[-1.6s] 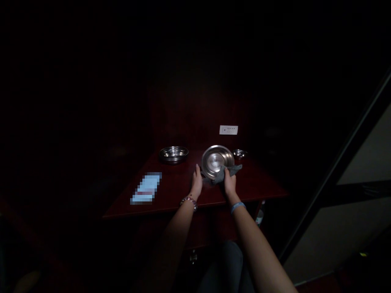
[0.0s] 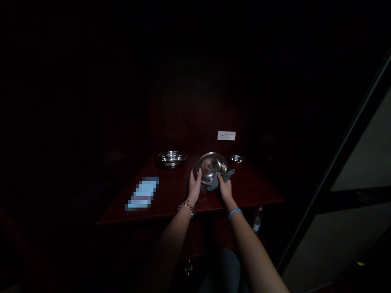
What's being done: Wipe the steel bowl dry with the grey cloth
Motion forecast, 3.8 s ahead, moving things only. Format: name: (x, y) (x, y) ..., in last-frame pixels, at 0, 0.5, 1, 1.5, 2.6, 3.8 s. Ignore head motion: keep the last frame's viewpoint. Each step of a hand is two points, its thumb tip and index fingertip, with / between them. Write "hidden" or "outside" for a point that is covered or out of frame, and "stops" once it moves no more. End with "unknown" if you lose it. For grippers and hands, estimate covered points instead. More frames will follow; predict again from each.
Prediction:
left hand: (202, 171)/(200, 167) (205, 175)/(203, 171) (210, 177)/(207, 171) (201, 171)/(200, 168) (208, 177)/(204, 171) (204, 172)/(203, 171)

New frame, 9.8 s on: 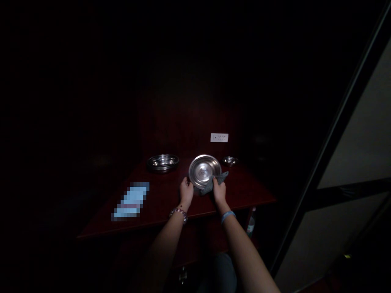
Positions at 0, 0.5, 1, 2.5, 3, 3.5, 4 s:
left hand: (193, 180)/(193, 180) (194, 180)/(193, 180) (203, 180)/(199, 173) (200, 180)/(196, 173) (198, 180)/(193, 171) (199, 180)/(197, 173) (197, 179)/(196, 175)
right hand: (214, 178)/(210, 180) (214, 177)/(211, 180) (213, 177)/(210, 178) (204, 179)/(205, 178) (205, 180)/(206, 178) (211, 177)/(213, 174) (208, 178)/(209, 176)

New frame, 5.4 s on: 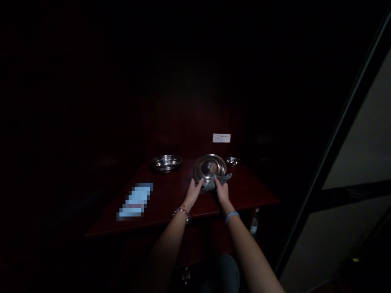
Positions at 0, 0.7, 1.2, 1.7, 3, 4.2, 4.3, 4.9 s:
left hand: (203, 179)/(201, 174) (205, 178)/(201, 173) (200, 177)/(201, 177) (191, 174)/(194, 172) (195, 178)/(196, 177) stops

